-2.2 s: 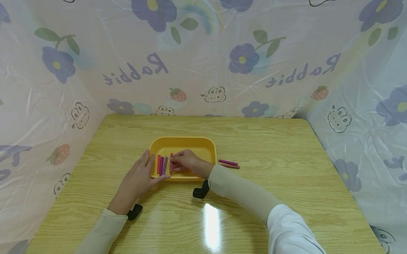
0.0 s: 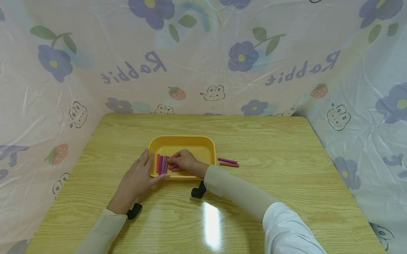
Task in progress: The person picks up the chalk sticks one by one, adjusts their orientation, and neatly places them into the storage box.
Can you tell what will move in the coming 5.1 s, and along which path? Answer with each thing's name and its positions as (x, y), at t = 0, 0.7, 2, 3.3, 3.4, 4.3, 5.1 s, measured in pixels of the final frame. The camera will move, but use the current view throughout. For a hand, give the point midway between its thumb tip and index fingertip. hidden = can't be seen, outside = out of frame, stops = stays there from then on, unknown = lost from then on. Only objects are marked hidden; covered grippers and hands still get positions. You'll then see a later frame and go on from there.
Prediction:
right hand: (169, 162) (170, 160) (190, 146) (229, 167) (229, 168) (231, 172) (231, 165)

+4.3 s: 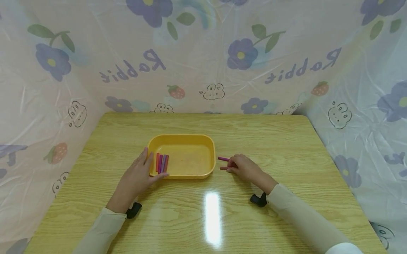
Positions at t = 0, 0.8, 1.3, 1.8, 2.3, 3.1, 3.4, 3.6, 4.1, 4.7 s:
brownish-red chalk stick: (229, 169) (229, 160) (233, 157) (231, 154) (226, 149) (205, 143) (198, 144) (194, 147) (187, 149) (180, 154)
right hand: (230, 171) (230, 164) (234, 158) (233, 156) (227, 151) (206, 145) (199, 146) (194, 148) (187, 151) (182, 157)

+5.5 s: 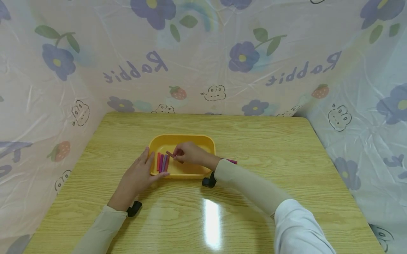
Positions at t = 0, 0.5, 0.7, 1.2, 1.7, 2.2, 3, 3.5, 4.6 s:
right hand: (175, 160) (173, 160) (172, 161) (172, 162) (172, 164) (171, 164) (171, 164) (171, 162) (209, 135)

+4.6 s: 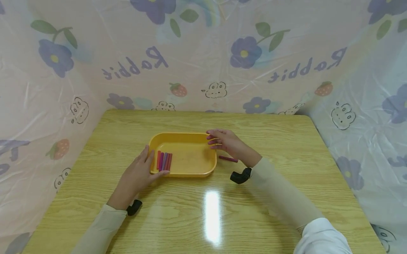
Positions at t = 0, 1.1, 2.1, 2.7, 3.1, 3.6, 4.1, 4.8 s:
magenta chalk stick: (228, 159) (228, 159) (228, 159) (227, 158) (228, 154) (230, 148) (228, 145) (215, 142)
right hand: (210, 133) (230, 153) (229, 161) (228, 159) (229, 155) (231, 148) (230, 145) (215, 141)

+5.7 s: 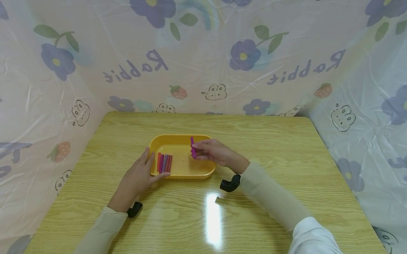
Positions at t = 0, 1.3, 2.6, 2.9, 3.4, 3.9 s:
magenta chalk stick: (193, 147) (178, 157) (174, 163) stops
right hand: (194, 148) (178, 157) (174, 164) stops

